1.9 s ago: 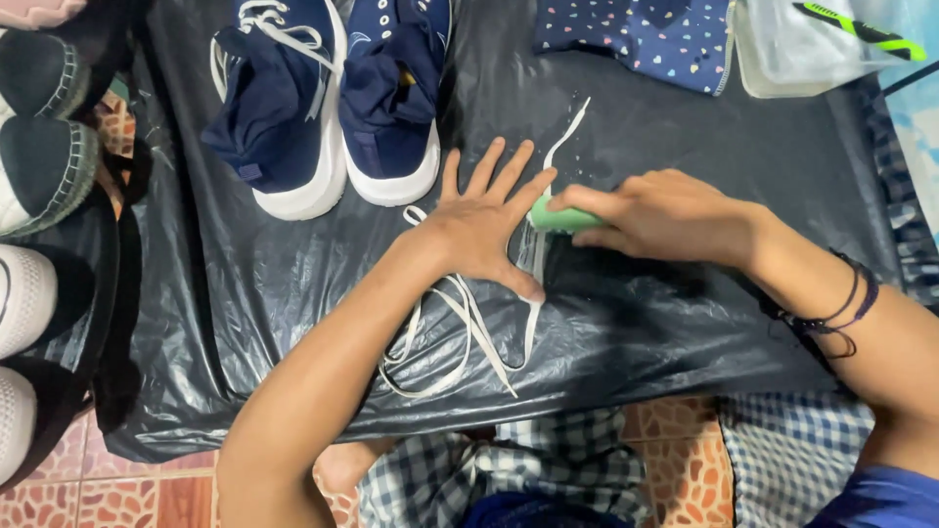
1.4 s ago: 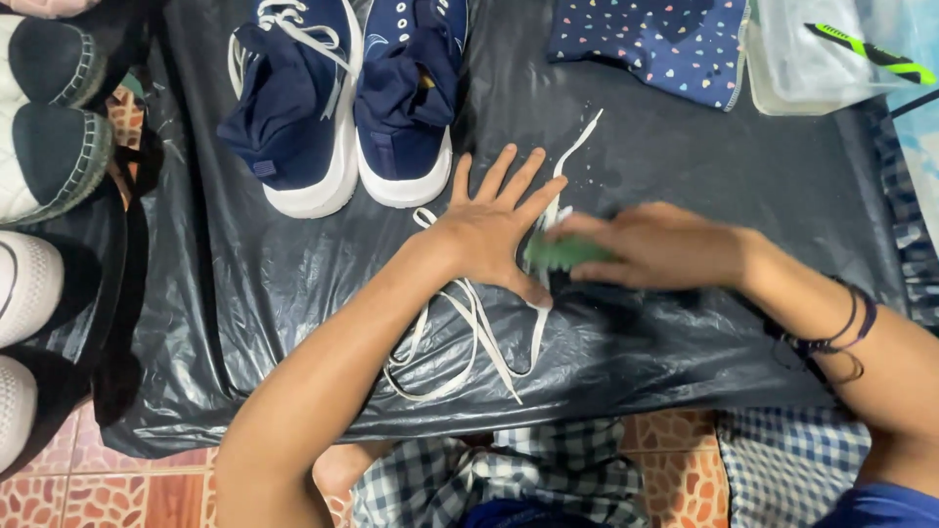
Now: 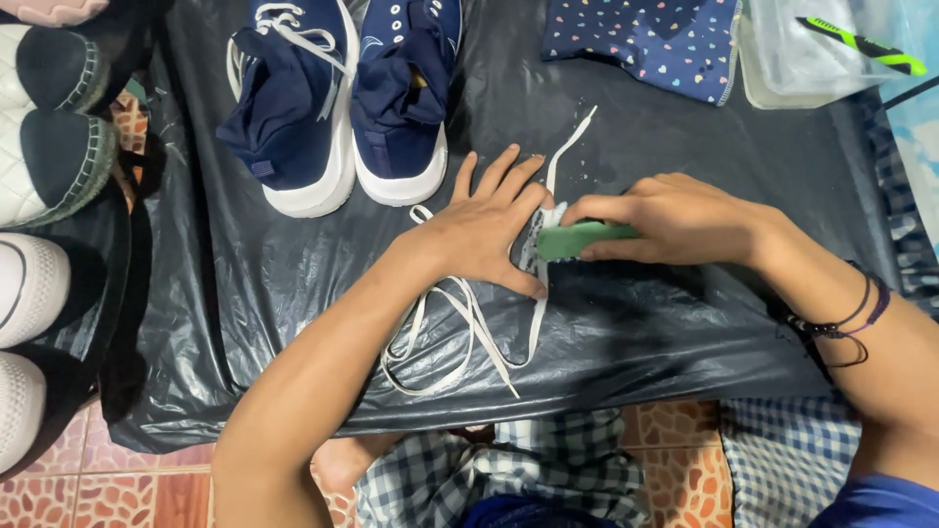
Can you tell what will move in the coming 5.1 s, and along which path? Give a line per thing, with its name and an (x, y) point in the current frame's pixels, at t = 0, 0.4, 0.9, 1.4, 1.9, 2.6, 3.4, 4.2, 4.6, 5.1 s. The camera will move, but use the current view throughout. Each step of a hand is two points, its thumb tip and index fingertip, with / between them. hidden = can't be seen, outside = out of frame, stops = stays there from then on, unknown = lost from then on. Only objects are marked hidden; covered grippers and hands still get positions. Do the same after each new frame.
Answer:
green scrub brush with white bristles: (587, 238) (581, 212) (586, 201) (582, 213) (589, 197) (569, 243) (579, 256) (582, 260) (573, 253) (580, 268)
left hand: (549, 304)/(543, 216) (550, 272)/(548, 186) (547, 266)/(548, 182) (546, 266)/(550, 198) (546, 267)/(532, 205) (548, 297)/(535, 209) (546, 303)/(534, 206) (547, 306)/(534, 208) (548, 306)/(533, 203) (546, 307)/(536, 199)
right hand: (587, 256)/(583, 237) (581, 234)/(587, 203) (587, 218)/(601, 193) (584, 230)/(595, 203) (592, 214)/(604, 188) (569, 260)/(555, 225) (578, 289)/(569, 248) (580, 285)/(562, 242) (575, 275)/(554, 230) (581, 281)/(556, 252)

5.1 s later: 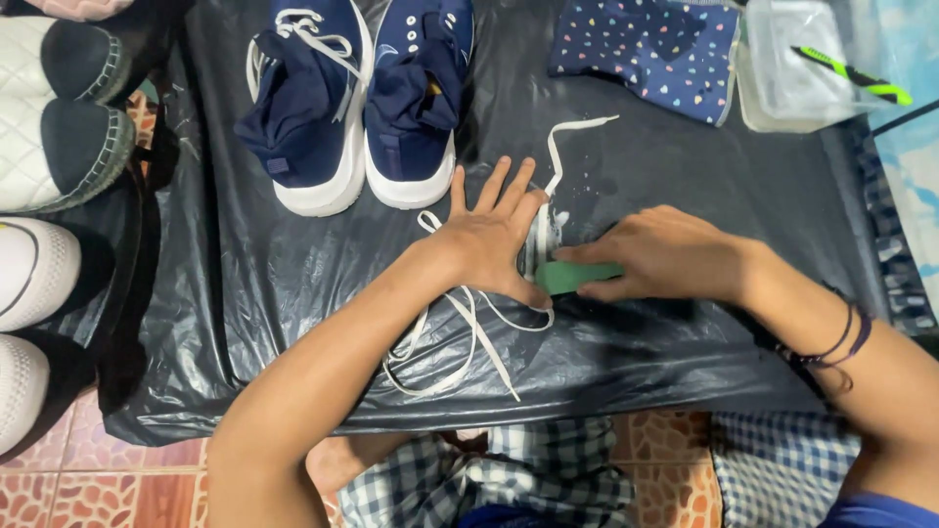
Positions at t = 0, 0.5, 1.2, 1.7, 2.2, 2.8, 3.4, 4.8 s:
green scrub brush with white bristles: (582, 274) (579, 260) (579, 224) (578, 265) (574, 264) (590, 186) (595, 222) (575, 238)
loose white shoelace: (550, 314) (552, 316) (551, 314) (550, 315) (552, 312) (548, 294) (535, 294) (521, 304)
left hand: (549, 310)/(541, 206) (554, 309)/(542, 203) (553, 309)/(541, 205) (550, 311)/(541, 204) (552, 307)/(543, 200) (549, 248)/(544, 218) (557, 273)/(547, 201) (553, 317)/(551, 181)
right hand: (583, 287)/(558, 258) (585, 285)/(553, 249) (581, 253)/(559, 210) (582, 287)/(555, 253) (574, 282)/(553, 249) (588, 204)/(578, 173) (594, 237)/(596, 215) (576, 267)/(572, 243)

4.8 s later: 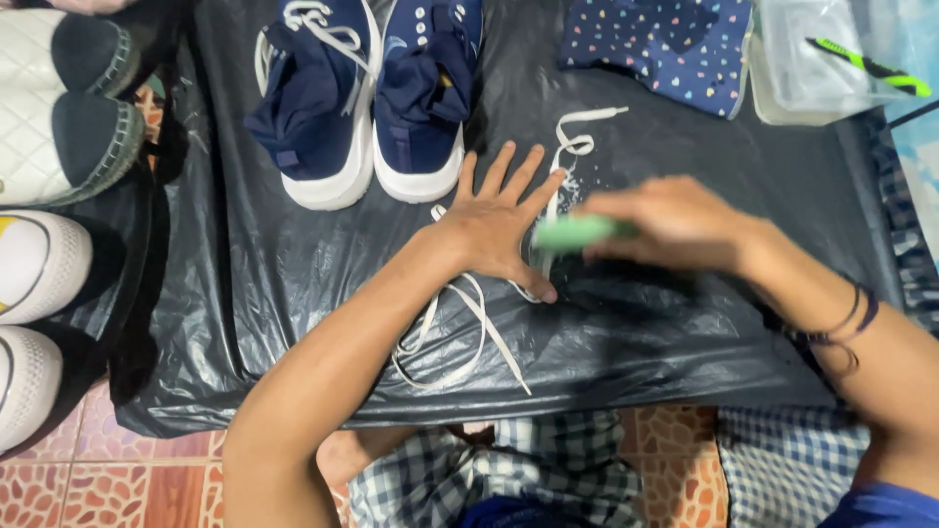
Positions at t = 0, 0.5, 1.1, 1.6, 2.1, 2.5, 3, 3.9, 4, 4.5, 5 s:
green scrub brush with white bristles: (584, 230) (586, 249) (592, 215) (595, 231) (612, 188) (628, 166) (627, 175) (605, 205) (609, 197) (613, 207) (585, 237)
loose white shoelace: (530, 296) (530, 298) (531, 298) (532, 295) (522, 267) (522, 256) (531, 270) (531, 269) (531, 267) (524, 264) (526, 273)
left hand: (562, 310)/(560, 172) (561, 308)/(560, 171) (563, 311)/(560, 169) (565, 308)/(560, 168) (556, 242)/(547, 194) (555, 232)/(566, 193) (557, 235)/(561, 205) (562, 260)/(557, 173) (564, 258)/(552, 175) (549, 254)/(567, 176) (555, 272)/(566, 178)
right hand: (585, 260)/(582, 235) (591, 270)/(571, 237) (597, 238)/(574, 197) (600, 260)/(573, 220) (605, 213)/(595, 181) (618, 186)/(605, 157) (622, 186)/(600, 168) (600, 228)/(579, 194) (600, 217)/(583, 181) (605, 225)/(583, 190) (588, 254)/(565, 222)

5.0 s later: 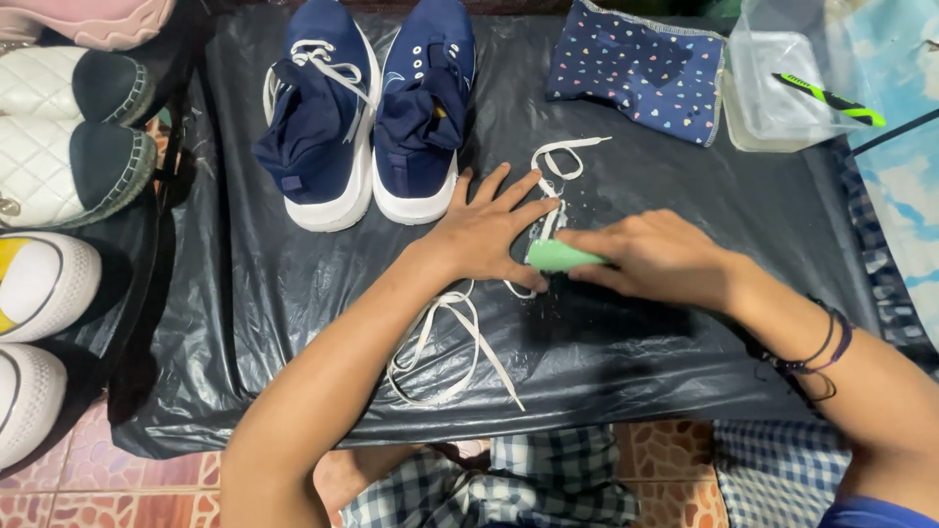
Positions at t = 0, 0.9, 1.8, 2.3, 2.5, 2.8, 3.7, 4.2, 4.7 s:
green scrub brush with white bristles: (572, 257) (581, 223) (814, 89) (805, 112) stops
left hand: (547, 292)/(556, 204) (549, 312)/(551, 201) (541, 309)/(553, 195) (542, 308)/(552, 196) (543, 307)/(552, 196) (545, 308)/(554, 198) (547, 310)/(555, 198) (560, 310)/(556, 199) (554, 314)/(555, 202)
right hand: (578, 275)/(555, 245) (581, 245)/(569, 210) (821, 129)/(831, 93) (784, 125)/(832, 119) (754, 158)/(817, 181) (628, 514)/(581, 466) (546, 466)/(533, 415) unknown

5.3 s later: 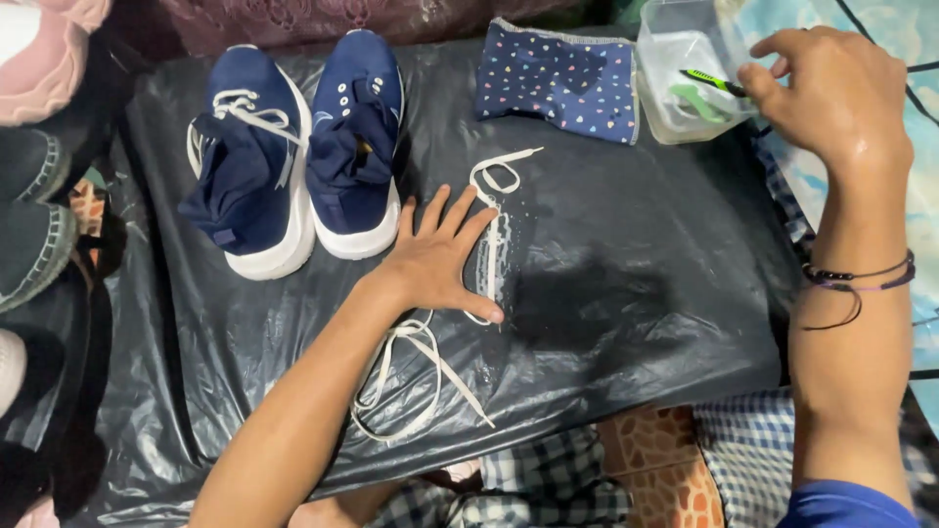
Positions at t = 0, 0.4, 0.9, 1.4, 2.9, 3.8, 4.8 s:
green scrub brush with white bristles: (701, 103) (708, 97) (710, 97) (728, 65) (753, 55) stops
loose white shoelace: (478, 320) (477, 319) (479, 321) (480, 319) (480, 319) (480, 320) (481, 293)
left hand: (499, 322)/(494, 209) (499, 321)/(495, 208) (499, 319)/(495, 214) (504, 301)/(497, 214) (505, 296)/(497, 207) (506, 295)/(497, 208) (496, 245)/(496, 201)
right hand: (745, 71)/(757, 61) (709, 130)/(704, 99) (708, 112)/(701, 98) (741, 43)/(728, 48) (797, 6)/(768, 24) (791, 9)/(757, 33) (819, 2)/(781, 22)

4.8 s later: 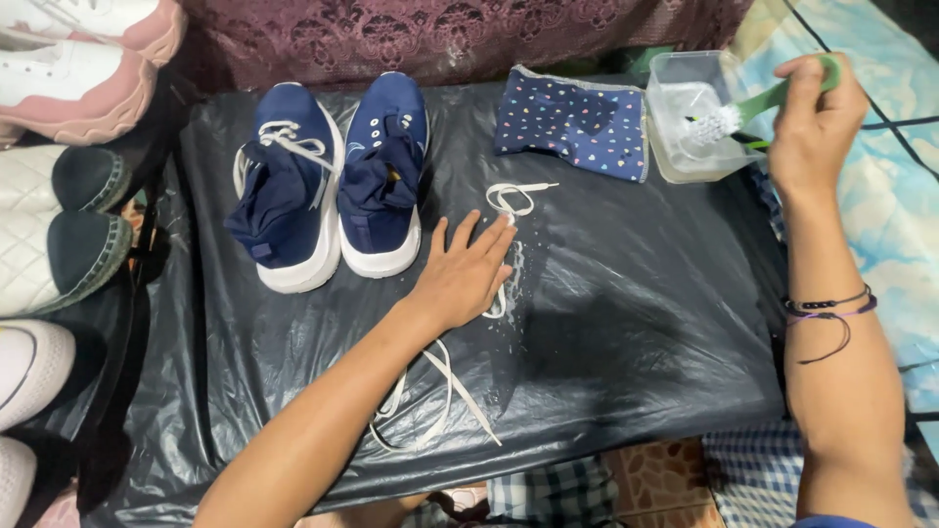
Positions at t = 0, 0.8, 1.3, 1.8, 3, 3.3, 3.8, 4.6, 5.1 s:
green scrub brush with white bristles: (754, 106) (745, 117) (750, 116) (749, 113) (760, 104) (775, 104) (814, 64) (559, 242) (559, 247)
loose white shoelace: (493, 314) (481, 272) (478, 279) (475, 303) (463, 305) (464, 309) (463, 317) (464, 325) (476, 305)
left hand: (509, 269)/(511, 228) (512, 203)/(512, 162) (500, 270)/(493, 257) (502, 284)/(509, 262) (489, 280)/(504, 248) (495, 278)/(504, 237) (501, 283)/(503, 235) (511, 305)/(496, 244) (489, 274)/(495, 240)
right hand: (815, 61)/(782, 76) (783, 73)/(758, 84) (795, 70)/(769, 81) (784, 72)/(761, 83) (810, 55)/(788, 72) (828, 58)/(811, 75) (883, 52)/(854, 73) (592, 245)/(564, 226) (589, 250)/(567, 241)

